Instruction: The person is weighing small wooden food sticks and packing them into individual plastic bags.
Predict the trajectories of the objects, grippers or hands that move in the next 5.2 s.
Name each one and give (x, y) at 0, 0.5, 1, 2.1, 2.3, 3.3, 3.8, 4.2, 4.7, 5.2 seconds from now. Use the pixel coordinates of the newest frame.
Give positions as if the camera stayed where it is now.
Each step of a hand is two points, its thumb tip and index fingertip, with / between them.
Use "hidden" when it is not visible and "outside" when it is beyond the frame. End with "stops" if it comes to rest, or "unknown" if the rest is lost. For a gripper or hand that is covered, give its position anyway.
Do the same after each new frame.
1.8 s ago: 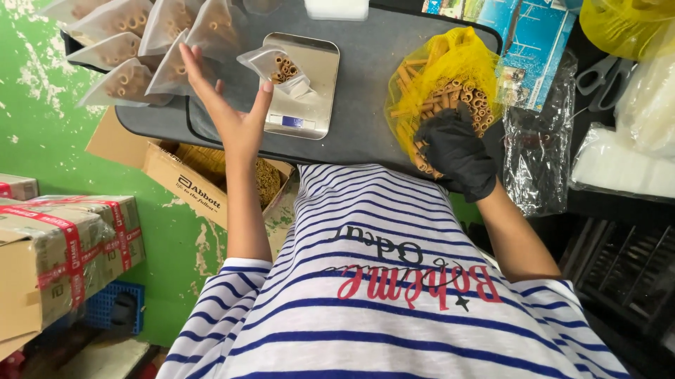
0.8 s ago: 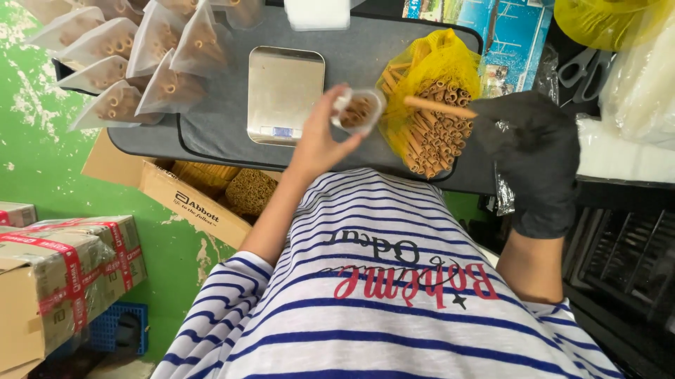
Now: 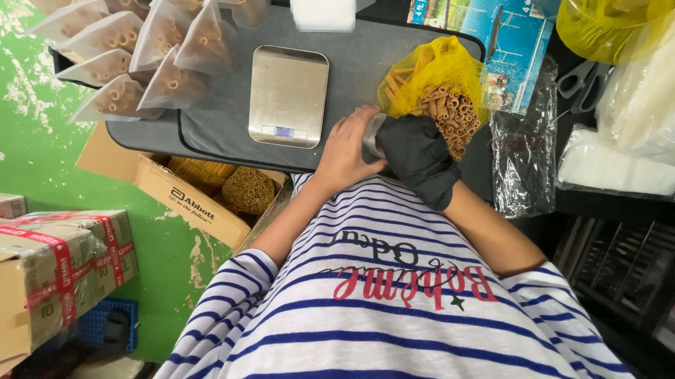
frosted plastic pouch: (372, 137) (296, 87) (281, 87) (330, 81) (355, 87) (378, 118) (387, 82) outside outside outside
left hand: (385, 162)/(378, 108) (321, 101)/(272, 68) (273, 100)/(184, 80) (331, 107)/(319, 62) (358, 103)/(356, 81) (376, 101)/(374, 108) (384, 54)/(384, 58) outside (341, 4)/outside outside
right hand: (377, 105)/(386, 91) (482, 93)/(515, 69) (441, 127)/(501, 82) (358, 138)/(381, 55) (363, 105)/(372, 42) (379, 104)/(390, 97) (412, 62)/(423, 63) outside outside (435, 55)/(437, 35)

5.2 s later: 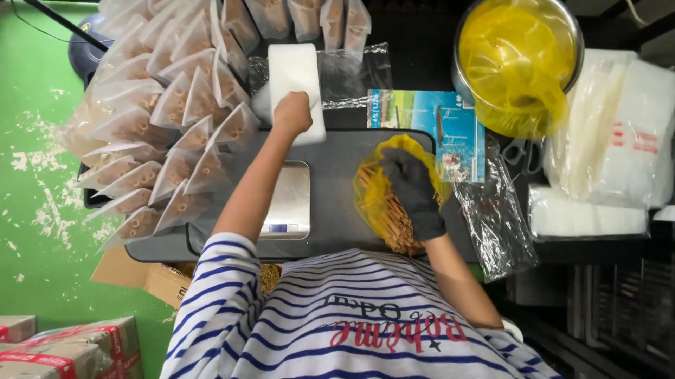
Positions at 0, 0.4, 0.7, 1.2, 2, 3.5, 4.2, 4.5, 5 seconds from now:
frosted plastic pouch: (266, 103) (350, 179) (359, 207) (356, 211) (356, 155) (366, 179) (367, 189) (357, 187) (373, 185)
left hand: (305, 117)/(306, 115) (366, 195)/(362, 194) (374, 206)/(367, 216) (373, 205)/(364, 223) (363, 178)/(355, 186) (324, 172)/(317, 157) (325, 173)/(321, 178) (315, 174)/(314, 178) (324, 173)/(320, 173)
right hand: (386, 161)/(385, 147) (353, 203)/(356, 192) (349, 214)/(363, 219) (357, 217)/(359, 221) (377, 191)/(380, 182) (378, 215)/(390, 183) (377, 218)/(385, 190) (368, 218)/(375, 193) (418, 222)/(404, 191)

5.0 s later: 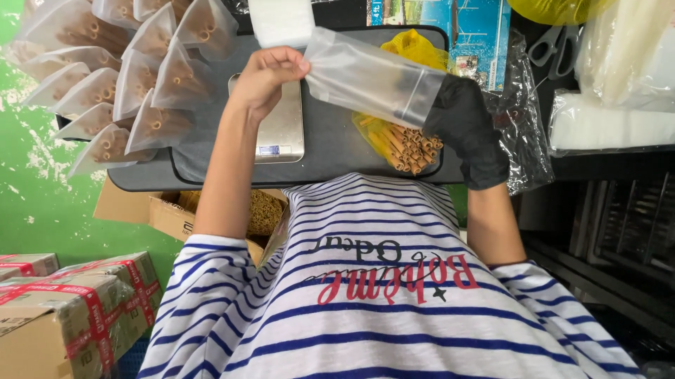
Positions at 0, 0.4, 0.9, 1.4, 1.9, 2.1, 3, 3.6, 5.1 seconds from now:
frosted plastic pouch: (372, 80) (378, 98) (342, 115) (338, 115) (336, 115) (343, 118) (351, 117) (352, 116) (346, 106)
bunch of cinnamon sticks: hidden hidden hidden hidden hidden hidden (414, 113) (427, 115) (390, 110)
left hand: (311, 67)/(306, 67) (390, 136)/(385, 69) (359, 141)/(325, 95) (355, 141)/(319, 94) (352, 141)/(316, 95) (356, 145)/(324, 95) (360, 146)/(335, 93) (357, 142)/(342, 92) (358, 132)/(351, 80)
right hand: (425, 125)/(410, 87) (404, 104)/(399, 94) (407, 151)/(425, 122) (389, 125)/(407, 89) (390, 115)/(396, 94) (385, 120)/(389, 100) (406, 119)/(411, 106) (434, 116)/(441, 102) (399, 119)/(415, 81)

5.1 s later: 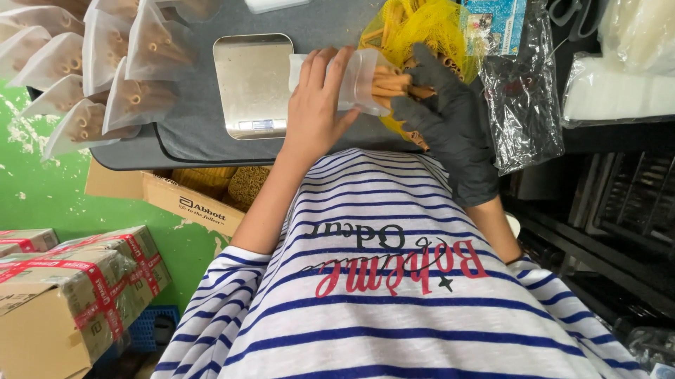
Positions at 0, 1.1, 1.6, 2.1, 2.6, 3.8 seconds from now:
frosted plastic pouch: (343, 81) (340, 88) (341, 88) (349, 87) (347, 91) (324, 92)
left hand: (356, 109)/(348, 51) (350, 119)/(328, 56) (350, 117)/(326, 54) (355, 117)/(333, 52) (353, 119)/(336, 56) (345, 111)/(357, 75)
right hand: (403, 98)/(422, 52) (412, 120)/(401, 98) (407, 111)/(401, 97) (402, 110)/(392, 102) (451, 104)/(455, 89) (353, 104)/(341, 88)

